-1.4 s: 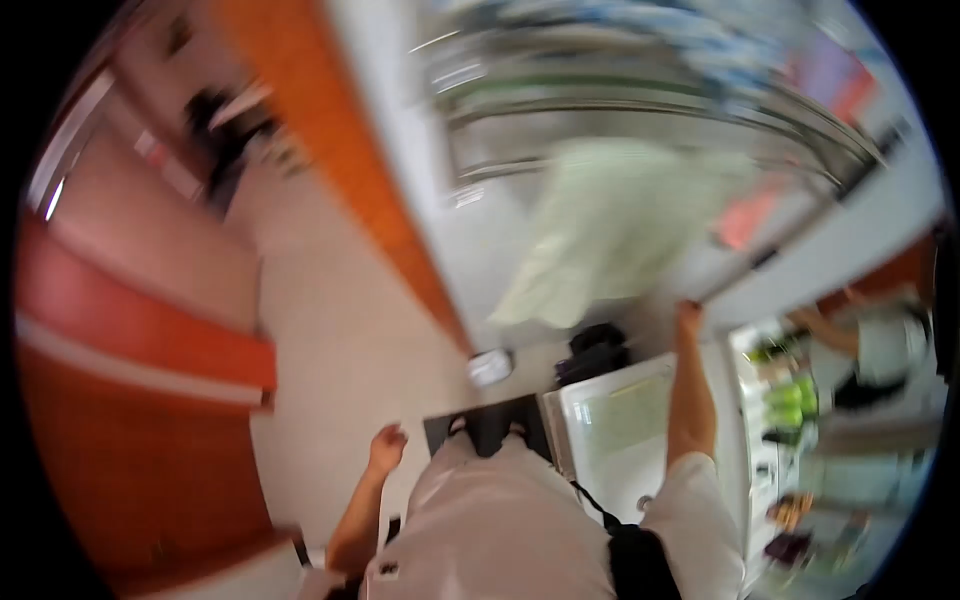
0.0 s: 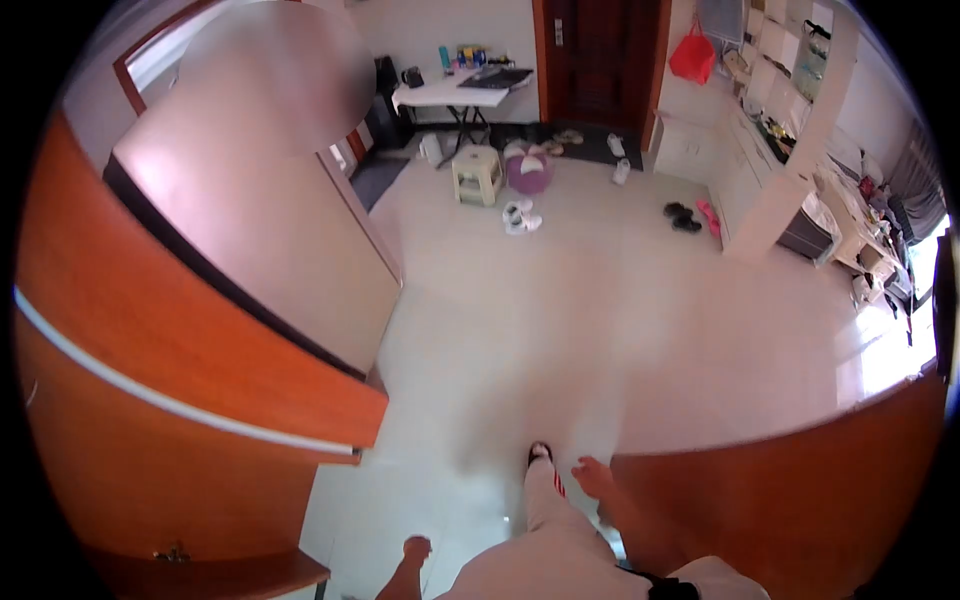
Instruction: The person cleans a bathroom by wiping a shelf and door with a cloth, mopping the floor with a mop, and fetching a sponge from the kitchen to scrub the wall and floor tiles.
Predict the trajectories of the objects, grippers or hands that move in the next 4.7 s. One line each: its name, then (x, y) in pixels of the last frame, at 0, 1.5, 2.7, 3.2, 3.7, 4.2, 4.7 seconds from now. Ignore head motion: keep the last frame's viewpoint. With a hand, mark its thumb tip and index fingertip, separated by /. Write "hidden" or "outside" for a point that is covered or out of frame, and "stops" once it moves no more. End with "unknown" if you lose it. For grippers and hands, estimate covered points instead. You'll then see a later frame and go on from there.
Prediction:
left hand: (431, 547)/(431, 548) (596, 218)/(594, 221) (782, 209)/(779, 211) (816, 237)/(813, 239) (862, 257)/(861, 258) (881, 279)/(879, 280) (896, 291)/(895, 291)
right hand: (573, 469)/(581, 459) (729, 351)/(724, 357) (804, 302)/(802, 304) (858, 311)/(856, 315) (868, 327)/(866, 327) (899, 343)/(897, 345) (910, 349)/(909, 350)

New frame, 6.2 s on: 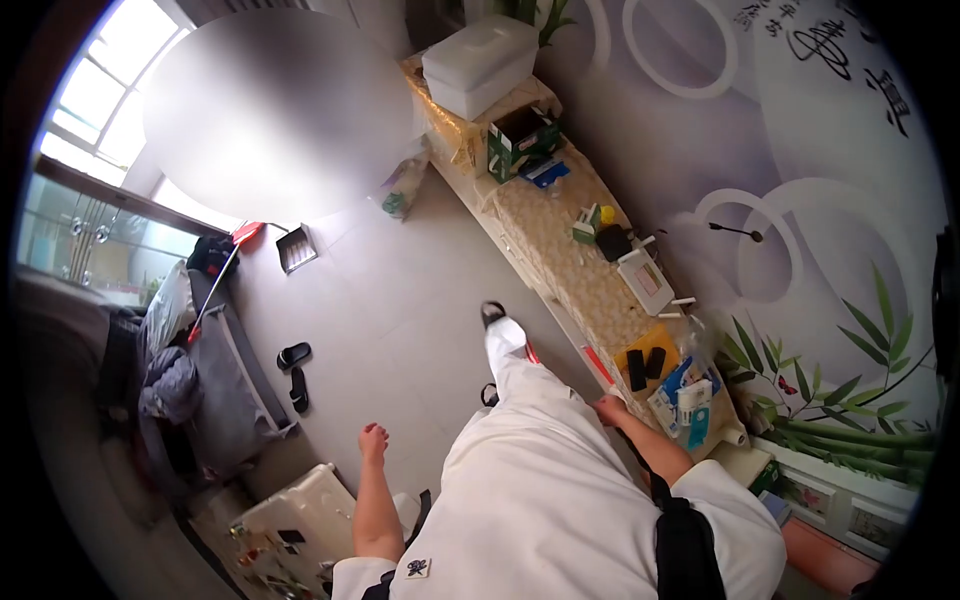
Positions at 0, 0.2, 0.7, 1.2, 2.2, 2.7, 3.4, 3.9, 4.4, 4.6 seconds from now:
left hand: (381, 427)/(379, 424) (372, 400)/(371, 398) (349, 318)/(348, 319) (291, 230)/(295, 231) (309, 170)/(311, 175) (324, 154)/(325, 157) (416, 236)/(415, 237) (507, 346)/(507, 348) (609, 452)/(610, 448) (621, 502)/(621, 499)
right hand: (590, 404)/(593, 411) (545, 349)/(545, 363) (492, 242)/(495, 258) (430, 189)/(429, 207) (445, 176)/(449, 185) (397, 249)/(400, 257) (351, 398)/(346, 400) (371, 445)/(367, 437) (451, 494)/(447, 486) (454, 498)/(453, 488)

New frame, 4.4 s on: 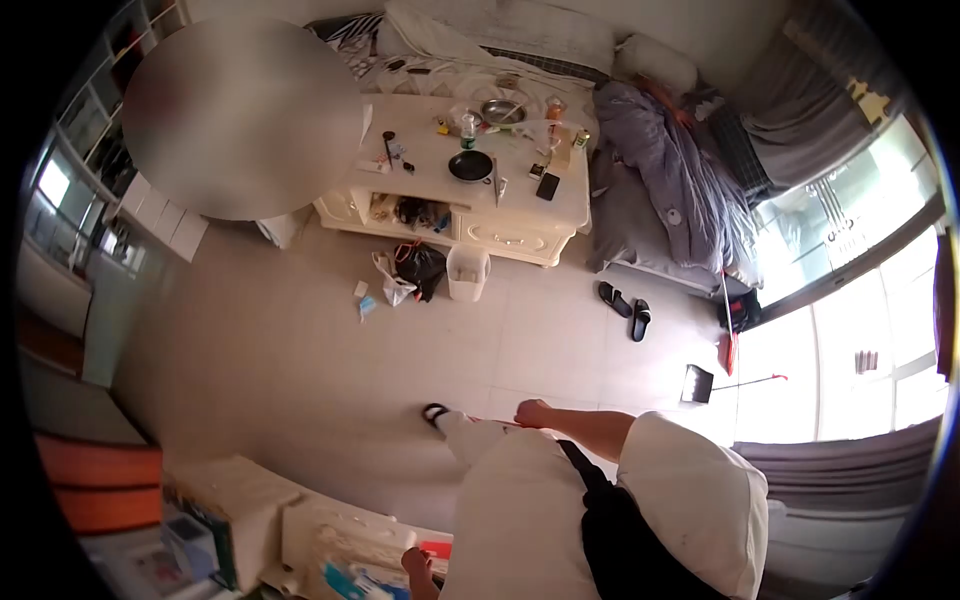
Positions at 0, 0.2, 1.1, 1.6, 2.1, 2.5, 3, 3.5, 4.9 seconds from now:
left hand: (418, 543)/(421, 546) (353, 508)/(356, 510) (190, 436)/(190, 436) (129, 379)/(130, 378) (110, 355)/(110, 357) (83, 318)/(84, 319) (85, 306)/(86, 309) (67, 288)/(68, 289) (65, 223)/(66, 225)
right hand: (516, 421)/(522, 421) (508, 418)/(515, 423) (232, 324)/(237, 325) (170, 283)/(173, 284) (125, 265)/(128, 265) (128, 277)/(130, 277) (96, 233)/(98, 234) (88, 245)/(88, 246) (84, 203)/(84, 204)

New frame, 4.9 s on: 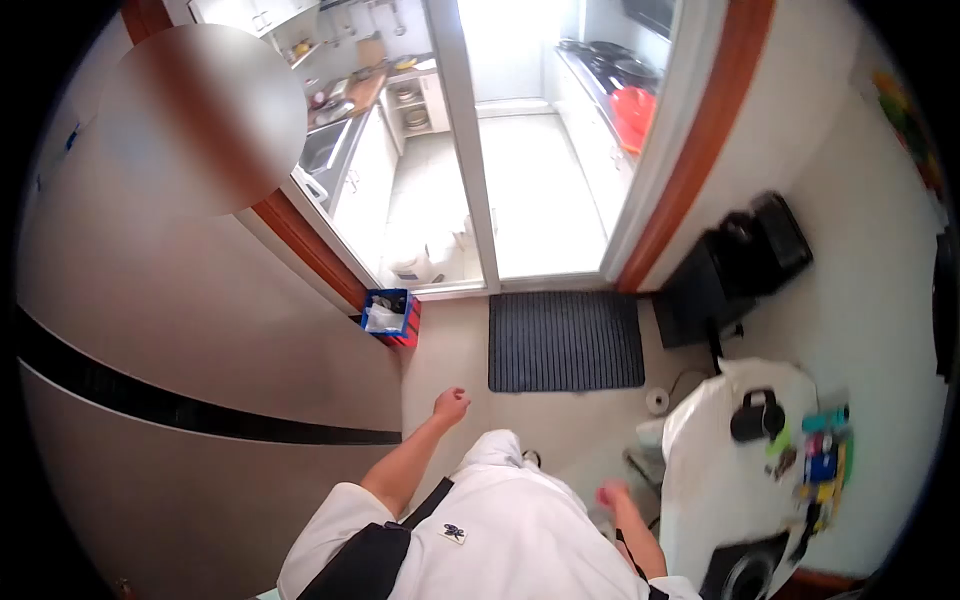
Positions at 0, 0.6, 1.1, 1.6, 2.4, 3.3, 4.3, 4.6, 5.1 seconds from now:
sliding glass door: (393, 157) (377, 145) (361, 161) (349, 149) (455, 99) (409, 158) stops
red plastic bag: (633, 115) (633, 115) (633, 115) (633, 115) (633, 115) (633, 115) (634, 95) (642, 105) (642, 80)
left hand: (467, 399)/(461, 390) (491, 125)/(458, 123) (490, 98)/(456, 99) (480, 109)/(450, 111) (574, 141)/(563, 132) (517, 166)/(512, 175) (522, 109)/(519, 113) (520, 96)/(517, 100) (538, 90)/(535, 93)
right hand: (603, 482)/(600, 486) (658, 235)/(655, 236) (666, 133)/(676, 122) (652, 111)/(675, 111) (592, 104)/(595, 101) (605, 105)/(617, 101) (649, 96)/(657, 101) (674, 105)/(675, 110) (622, 79)/(630, 79)

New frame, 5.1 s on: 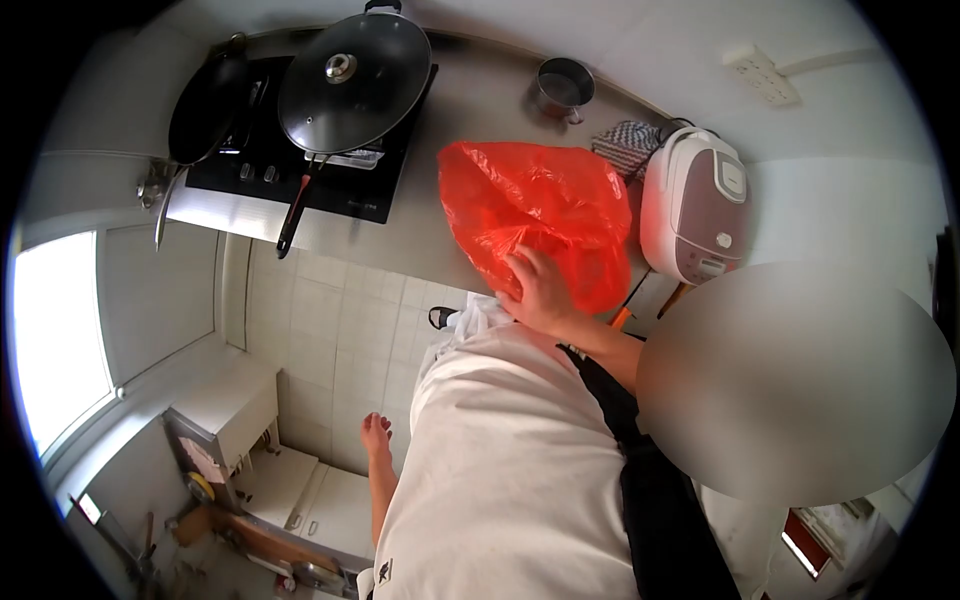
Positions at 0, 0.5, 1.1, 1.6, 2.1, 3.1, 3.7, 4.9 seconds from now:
left hand: (376, 413)/(377, 412) (386, 422)/(387, 425) (403, 463)/(412, 461) (374, 489)/(384, 485) (337, 517)/(346, 512) (423, 514)/(422, 513) (429, 532)/(427, 530) outside
right hand: (507, 288)/(512, 251) (432, 284)/(421, 247) (300, 433)/(283, 419) (271, 484)/(262, 473) (237, 513)/(233, 510) outside outside outside

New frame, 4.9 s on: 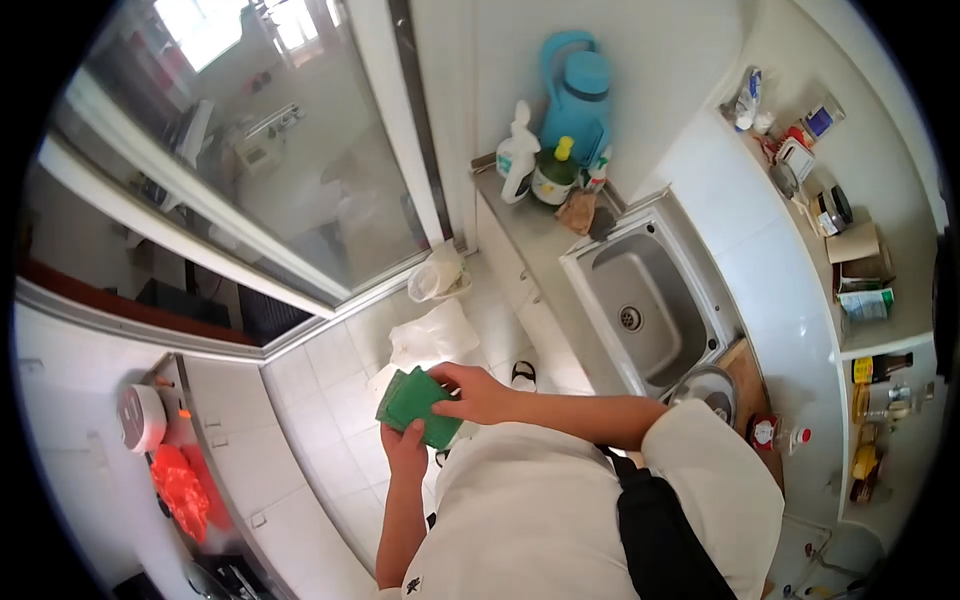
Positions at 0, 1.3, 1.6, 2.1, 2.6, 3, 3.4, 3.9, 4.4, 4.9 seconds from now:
sliding glass door: (225, 187) (225, 187) (225, 187) (225, 187) (225, 187) (225, 187) (225, 187) (225, 187) (238, 182) (292, 216)
green scouring pad: (425, 408) (495, 395) (642, 298) (621, 231) (639, 243) (359, 424) (278, 511) (198, 472) (162, 345) (176, 222)
green scouring pad: (391, 399) hidden hidden (691, 239) (691, 239) (691, 239) hidden hidden hidden hidden
steel wool scrubber: (602, 223) (602, 223) (602, 223) (602, 223) (620, 229) (339, 451) (255, 406) (192, 361) (159, 332) (175, 228)
left hand: (418, 420)/(403, 391) (321, 444)/(329, 440) (352, 430)/(355, 428) (405, 467)/(403, 470) (419, 424)/(415, 424) (331, 448)/(334, 433) (258, 521)/(261, 511) (184, 471)/(188, 462) (151, 341)/(156, 338) (167, 216)/(171, 219)
right hand: (436, 410)/(425, 378) (491, 402)/(501, 390) (650, 303)/(650, 302) (635, 224)/(636, 226) (642, 234)/(636, 233) (349, 417)/(337, 407) (268, 516)/(261, 500) (185, 465)/(190, 456) (208, 297)/(211, 284) (251, 283)/(259, 282)

